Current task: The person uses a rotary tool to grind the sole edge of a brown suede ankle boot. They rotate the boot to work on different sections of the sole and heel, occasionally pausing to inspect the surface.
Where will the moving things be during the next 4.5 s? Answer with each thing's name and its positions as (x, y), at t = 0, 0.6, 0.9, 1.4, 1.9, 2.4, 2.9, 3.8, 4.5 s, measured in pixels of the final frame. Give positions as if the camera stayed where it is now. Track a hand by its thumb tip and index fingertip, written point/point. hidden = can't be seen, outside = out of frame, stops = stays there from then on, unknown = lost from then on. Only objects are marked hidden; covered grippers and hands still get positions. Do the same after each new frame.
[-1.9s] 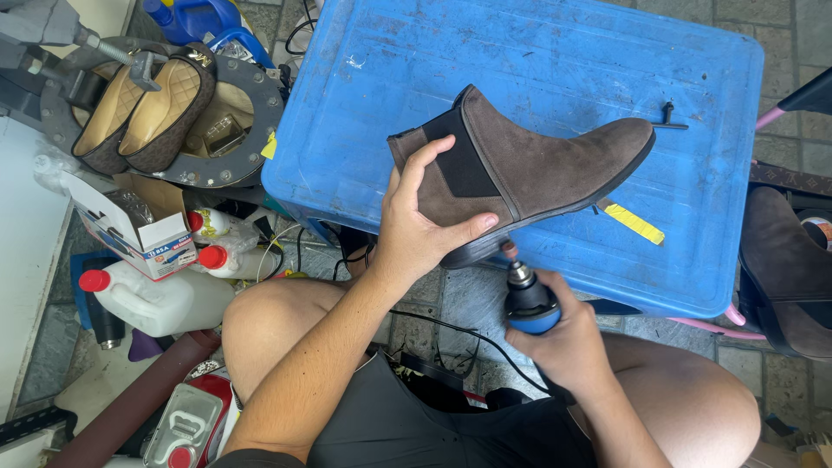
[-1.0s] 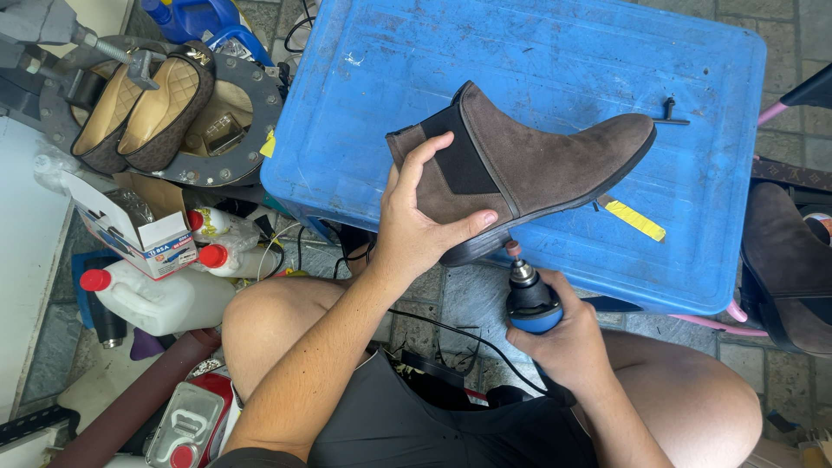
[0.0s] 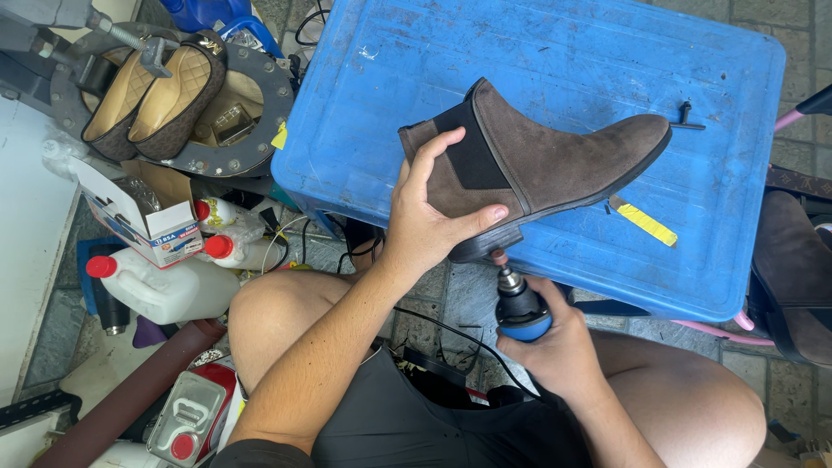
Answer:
brown suede ankle boot: (524, 165) (522, 165) (521, 164) (519, 164) (516, 163) (509, 161) (511, 159) (501, 139) (423, 269)
blue and black rotary tool: (525, 320) (531, 314) (532, 311) (537, 311) (517, 321) (570, 320) (570, 319) (597, 320) (598, 331)
left hand: (503, 215)/(460, 132) (501, 213)/(458, 132) (500, 212)/(456, 131) (498, 211)/(453, 132) (494, 205)/(450, 129) (483, 194)/(447, 136) (421, 269)/(452, 172) (467, 158)/(427, 67) (448, 326)/(450, 234)
right hand: (500, 339)/(514, 285) (501, 333)/(517, 283) (502, 331)/(517, 278) (506, 329)/(522, 280) (490, 343)/(500, 289) (535, 324)/(559, 284) (536, 325)/(558, 284) (568, 320)/(594, 274) (574, 333)/(582, 270)

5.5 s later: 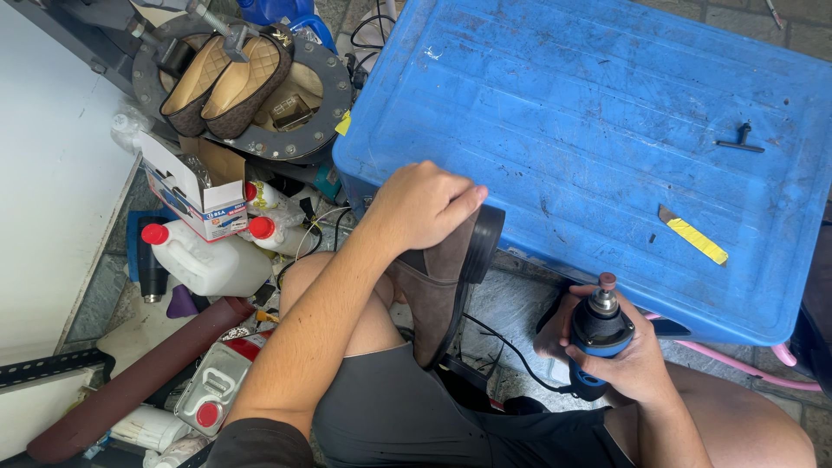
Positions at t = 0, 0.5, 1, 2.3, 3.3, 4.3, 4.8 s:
brown suede ankle boot: (435, 270) (436, 265) (441, 261) (446, 213) (453, 210) stops
blue and black rotary tool: (598, 341) (590, 337) (563, 331) (559, 323) (547, 313) (540, 314) (546, 310)
left hand: (485, 192)/(460, 213) (519, 186)/(488, 184) (554, 208)/(528, 187) (453, 280)/(454, 185) (451, 272)/(474, 178) stops
right hand: (567, 352)/(573, 295) (557, 352)/(566, 291) (532, 342)/(552, 295) (532, 333)/(548, 286) (519, 326)/(540, 280) stops

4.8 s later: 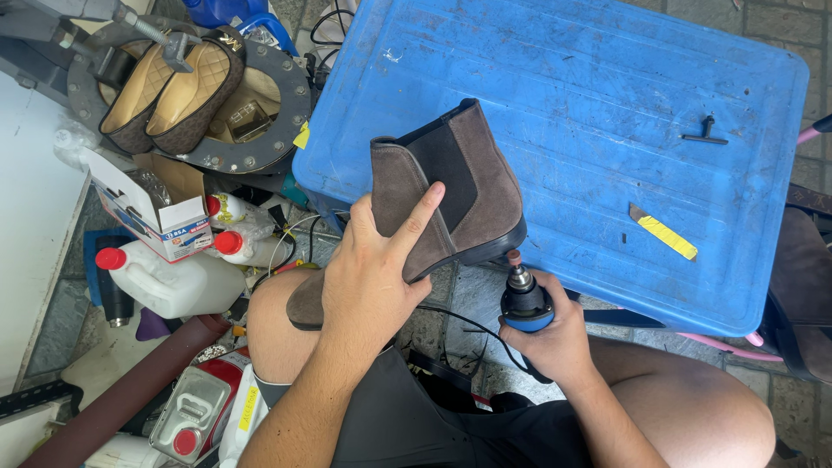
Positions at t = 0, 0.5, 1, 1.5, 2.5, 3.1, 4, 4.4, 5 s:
brown suede ankle boot: (424, 218) (418, 222) (422, 220) (421, 197) (414, 196) (411, 213) stops
blue and black rotary tool: (528, 312) (546, 324) (555, 318) (569, 322) (566, 325) (581, 330) (618, 322) stops
left hand: (427, 284)/(441, 187) (430, 288)/(429, 178) (445, 283)/(436, 179) (432, 245)/(435, 154) (456, 222)/(443, 164) (497, 278)/(496, 268) (562, 393)/(564, 324) (550, 393)/(542, 336) (557, 341)/(572, 330)
right hand: (500, 326)/(517, 281) (517, 332)/(532, 284) (524, 329)/(542, 282) (536, 325)/(556, 279) (537, 329)/(555, 286) (567, 316)/(582, 267) (631, 299)/(638, 257) (646, 295)/(651, 263) (647, 314)/(644, 264)

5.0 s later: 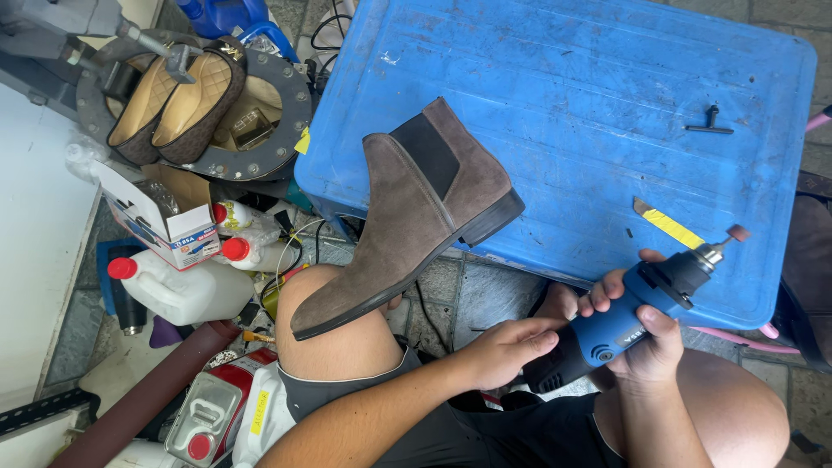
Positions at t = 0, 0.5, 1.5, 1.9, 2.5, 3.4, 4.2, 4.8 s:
brown suede ankle boot: (411, 216) (411, 216) (423, 216) (431, 188) (560, 163) (666, 218) (628, 241) (638, 210)
blue and black rotary tool: (623, 320) (608, 312) (639, 218) (629, 167) (623, 171) (607, 179) stops
left hand: (558, 341)/(574, 330) (554, 354)/(556, 329) (393, 306)/(365, 229) (378, 257)/(369, 206) (452, 209)/(514, 241) (573, 278)/(570, 266) (540, 265)/(529, 264) (540, 267)/(531, 280)
right hand: (648, 313)/(644, 262) (623, 305)/(602, 265) (608, 213)/(666, 177) (602, 167)/(663, 125) (595, 203)/(646, 152) (603, 289)/(643, 239) (565, 308)/(615, 258) (578, 274)/(632, 220)

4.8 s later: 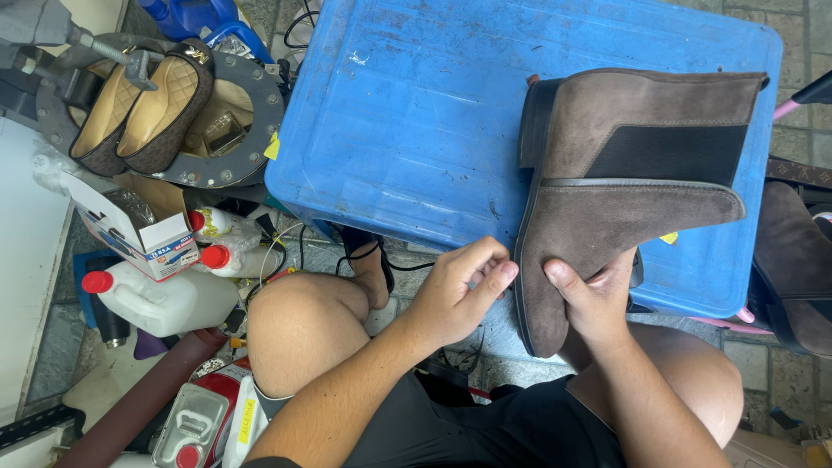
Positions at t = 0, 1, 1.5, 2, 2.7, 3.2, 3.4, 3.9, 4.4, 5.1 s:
brown suede ankle boot: (611, 198) (609, 197) (611, 192) (492, 208) (420, 191) (430, 191) (434, 187) (429, 179) (418, 173) (418, 170)
left hand: (511, 265)/(503, 277) (494, 283)/(481, 278) (492, 287)/(481, 279) (491, 256)/(454, 189) (449, 230)/(435, 206) (483, 261)/(384, 208) (481, 253)/(382, 200) (474, 242)/(376, 191) (458, 226)/(364, 176) (463, 228)/(349, 179)
right hand: (551, 267)/(604, 209) (529, 254)/(610, 210) (533, 250)/(614, 206) (477, 288)/(530, 209) (498, 297)/(508, 233) (512, 262)/(511, 253) (513, 252)/(513, 248) (510, 247)/(512, 252) (485, 308)/(495, 244) (491, 297)/(498, 247)

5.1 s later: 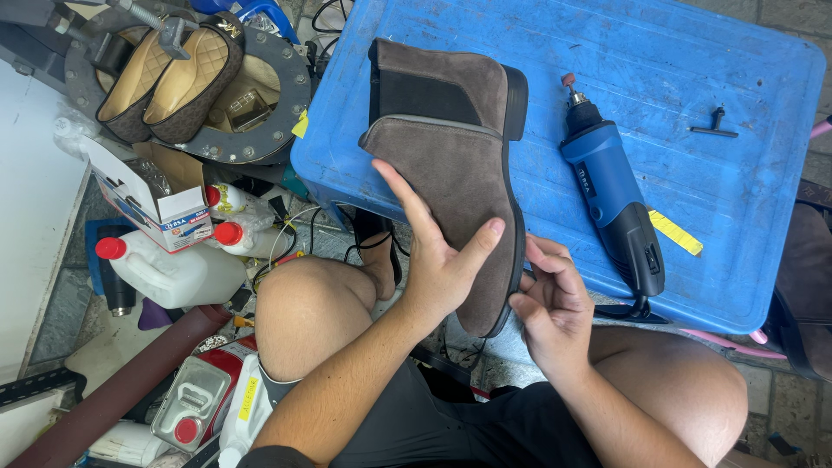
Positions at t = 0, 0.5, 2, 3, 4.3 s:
brown suede ankle boot: (455, 162) (446, 161) (455, 179) (457, 185) (455, 186)
small blade with yellow taped handle: (672, 230) (672, 230) (599, 280) (624, 282) (618, 277)
left hand: (494, 224)/(384, 165) (510, 217)/(495, 172) (536, 271)/(488, 194) (577, 340)/(552, 197) (577, 336)/(552, 201)
right hand: (513, 297)/(527, 247) (693, 217)/(698, 199) (576, 292)/(572, 277) (585, 315)/(593, 298) (581, 308)/(589, 302)

